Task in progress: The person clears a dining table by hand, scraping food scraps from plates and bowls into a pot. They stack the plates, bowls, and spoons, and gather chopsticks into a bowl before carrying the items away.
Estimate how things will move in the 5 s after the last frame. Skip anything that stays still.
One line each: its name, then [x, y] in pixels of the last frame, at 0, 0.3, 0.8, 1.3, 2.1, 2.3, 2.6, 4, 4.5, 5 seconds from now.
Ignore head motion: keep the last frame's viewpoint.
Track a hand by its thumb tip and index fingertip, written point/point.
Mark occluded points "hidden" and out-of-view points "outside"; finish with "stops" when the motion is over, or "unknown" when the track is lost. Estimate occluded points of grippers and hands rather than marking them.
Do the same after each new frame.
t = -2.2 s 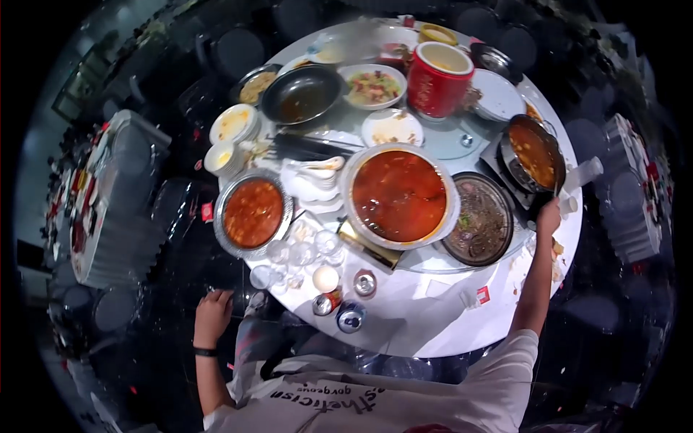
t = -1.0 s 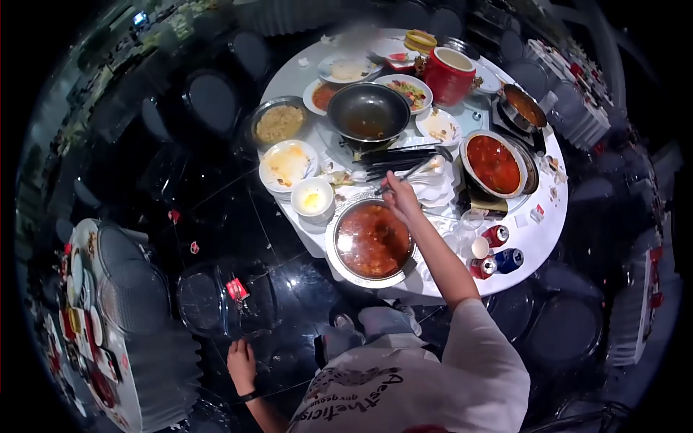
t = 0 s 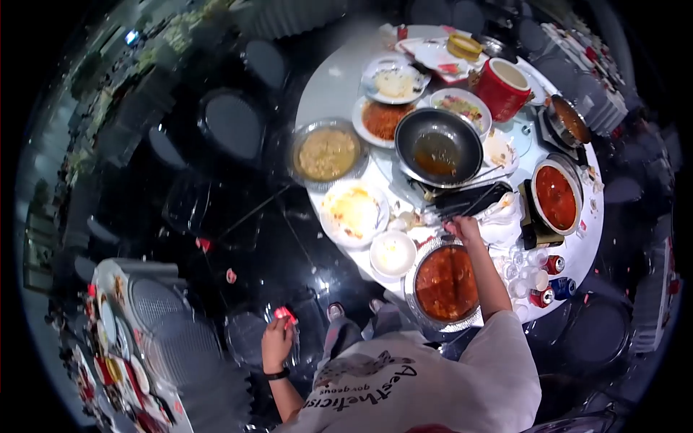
left hand: [289, 325]/[288, 318] [241, 294]/[242, 288] [233, 245]/[235, 239] [200, 213]/[202, 207] [158, 160]/[156, 156] [156, 147]/[160, 143] [164, 148]/[166, 145] [142, 128]/[141, 124] [154, 103]/[152, 98] [183, 77]/[182, 73]
right hand: [453, 214]/[450, 215] [456, 216]/[455, 223] [436, 203]/[437, 203] [288, 147]/[292, 141] [161, 140]/[170, 129] [173, 160]/[173, 147] [196, 162]/[195, 152] [184, 114]/[186, 112] [204, 87]/[204, 87] [222, 48]/[223, 48]

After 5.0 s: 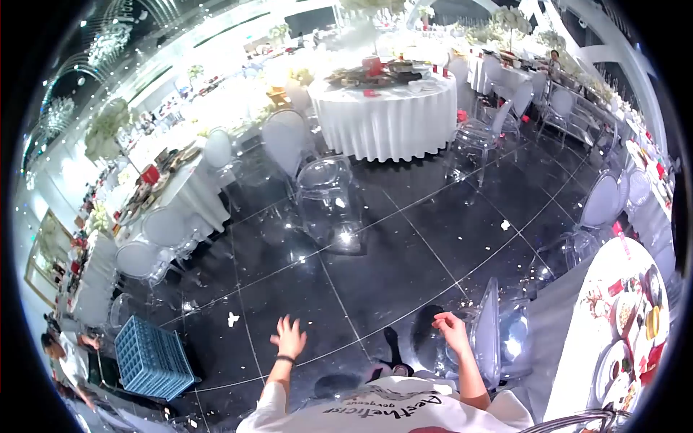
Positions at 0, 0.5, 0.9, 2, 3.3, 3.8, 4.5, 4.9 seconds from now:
left hand: [306, 332]/[299, 317] [323, 300]/[319, 300] [379, 158]/[375, 155] [445, 132]/[440, 129] [548, 130]/[545, 131] [581, 118]/[580, 119] [583, 117]/[583, 117] [605, 114]/[605, 115]
right hand: [439, 322]/[437, 318] [414, 215]/[413, 215] [430, 159]/[431, 160] [499, 119]/[499, 121] [583, 131]/[583, 132] [598, 132]/[598, 133] [612, 118]/[611, 118] [618, 120]/[618, 121]

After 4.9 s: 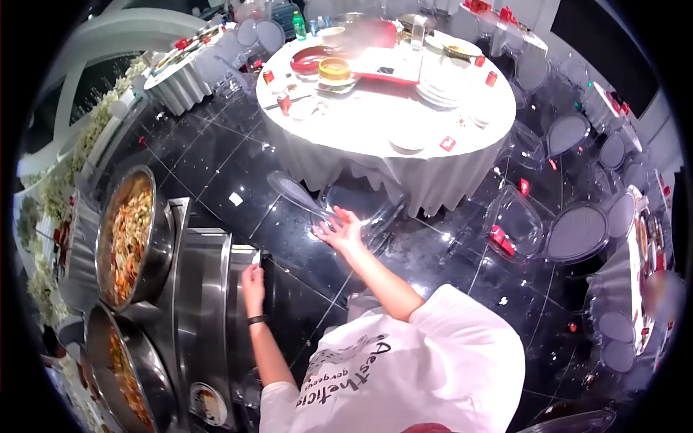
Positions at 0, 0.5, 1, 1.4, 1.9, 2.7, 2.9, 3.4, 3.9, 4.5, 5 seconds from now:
bunch of black chopsticks: [290, 102] [290, 102] [290, 102] [290, 102] [293, 102] [293, 105] [287, 98] [274, 68] [263, 69] [279, 93] [299, 81]
small white bowl: hidden hidden [302, 108] [302, 108] [302, 108] [302, 108] [302, 108] [302, 108] [302, 108] [316, 103] [461, 104]
left hand: [262, 272]/[263, 270] [264, 226]/[265, 222] [266, 159]/[268, 158] [277, 128]/[280, 129] [273, 100]/[274, 95] [280, 98]/[281, 96] [271, 92]/[272, 91] [269, 67]/[271, 69] [269, 71]/[269, 73] [280, 88]/[280, 90] [301, 78]/[301, 79]
right hand: [343, 210]/[335, 208] [381, 202]/[377, 209] [457, 190]/[466, 196] [300, 123]/[304, 129] [324, 111]/[326, 117] [328, 115]/[325, 120] [335, 117]/[333, 119] [345, 110]/[352, 111] [420, 148]/[428, 155] [321, 104]/[320, 109] [456, 110]/[450, 111]

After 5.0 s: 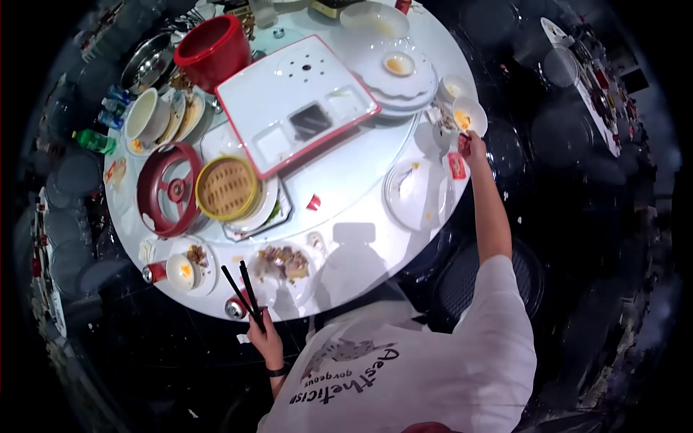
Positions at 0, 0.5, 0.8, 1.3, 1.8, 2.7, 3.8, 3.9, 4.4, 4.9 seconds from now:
bunch of black chopsticks: [246, 296] [340, 196] [451, 168] [434, 154] [424, 146] [431, 151] stops
small white bowl: [468, 117] [456, 88] [456, 88] [456, 88] [456, 88] [456, 88] [456, 88] [456, 88] [456, 88] hidden
small white bowl: [181, 272] [181, 272] [181, 272] [181, 272] [181, 272] [356, 222] [444, 218] [449, 216] [475, 106] [457, 89]
white plate with a few scraps: [195, 267] [195, 267] [195, 267] [195, 267] [195, 267] [187, 271] [268, 271] [306, 253] [366, 243] [350, 239]
left hand: [266, 311]/[264, 307] [353, 223]/[349, 222] [441, 211]/[434, 188] [346, 264]/[339, 250] [195, 311]/[189, 310] [183, 288]/[172, 289] [244, 301]/[237, 284] [283, 277]/[277, 265] [367, 266]/[367, 256] [342, 266]/[325, 255]
right hand: [466, 131]/[461, 137] [444, 106]/[438, 111] [444, 153]/[438, 164] [427, 152]/[432, 149] [421, 151]/[428, 143] [357, 234]/[354, 228] [444, 236]/[442, 229] [448, 234]/[445, 227] [481, 118]/[476, 119] [466, 99]/[467, 104]

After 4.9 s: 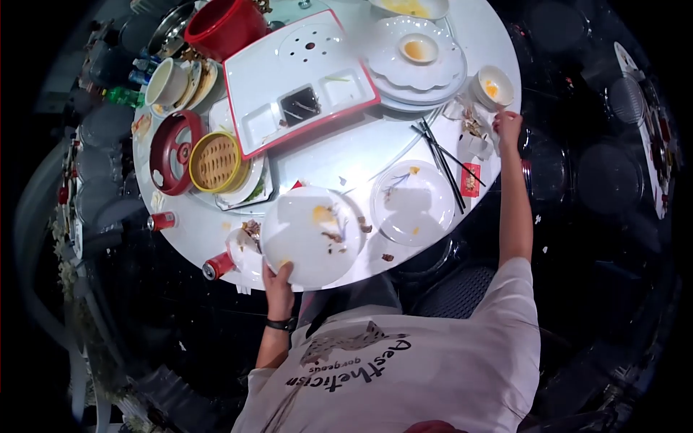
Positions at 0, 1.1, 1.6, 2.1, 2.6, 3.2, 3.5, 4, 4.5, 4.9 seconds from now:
bunch of black chopsticks: [442, 161] [442, 161] [442, 161] [442, 161] [442, 161] [442, 161] [442, 161] [442, 161] [442, 141] [466, 144]
white plate with a few scraps: [312, 237] [413, 202] [413, 202] [413, 202] [413, 202] [413, 202] [413, 202] hidden hidden hidden
white plate with blue flower print: [245, 247] [255, 257] [224, 264] [237, 270] [224, 279] [244, 264] [258, 257] [410, 206] [414, 202] [414, 202]
white ceramic spoon: [295, 230] [295, 230] [295, 229] [308, 239] [412, 76] [407, 71] stops
left hand: [289, 264]/[279, 248] [251, 280]/[246, 271] [237, 286]/[230, 282] [248, 297]/[243, 292] [225, 307]/[218, 301] [237, 295]/[221, 284] [251, 284]/[236, 271] [385, 223]/[384, 213] [388, 224]/[379, 224] [373, 235]/[365, 231]
right hand: [498, 104]/[499, 110] [376, 237]/[382, 232] [298, 255]/[307, 252] [309, 264]/[319, 266] [407, 83]/[413, 98] [443, 204]/[451, 201] [451, 202]/[461, 203] [468, 192]/[471, 193] [443, 146]/[447, 142] [463, 153]/[469, 154]

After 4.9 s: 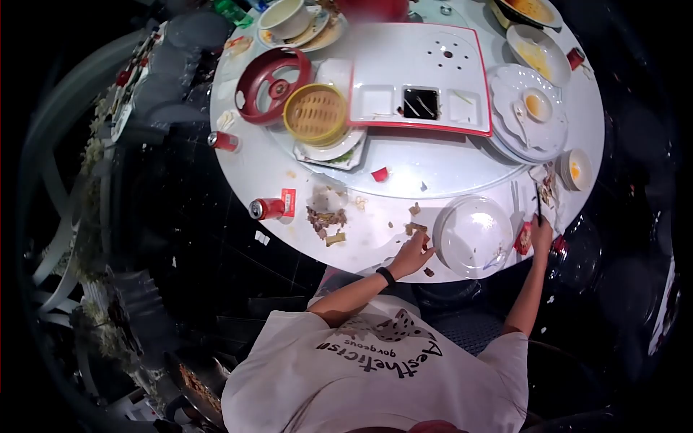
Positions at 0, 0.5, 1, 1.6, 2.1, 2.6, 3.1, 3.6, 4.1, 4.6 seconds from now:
bunch of black chopsticks: [538, 208] [553, 220] [516, 212] [513, 197] [513, 196] [513, 196] [518, 194] [516, 247] [517, 338] hidden
white plate with blue flower print: [475, 235] [475, 235] [475, 235] [475, 235] [475, 235] [475, 235] [475, 235] [476, 239] [462, 319] outside
stack of white plates: [472, 238] [472, 238] [472, 238] [472, 238] [472, 238] [472, 238] [472, 238] [472, 240] [459, 317] outside
left hand: [432, 248]/[426, 241] [400, 242]/[398, 236] [444, 251]/[440, 242] [437, 255]/[436, 243] [338, 253]/[345, 249] [356, 258]/[362, 255] [434, 245]/[432, 234] [457, 238]/[456, 218] [432, 315]/[455, 286] outside
right hand: [533, 214]/[536, 217] [554, 209]/[548, 211] [515, 232]/[522, 230] [516, 220]/[521, 219] [521, 228]/[519, 235] [519, 234]/[521, 240] [510, 209]/[519, 208] [502, 251]/[502, 257] [494, 341]/[499, 335] outside

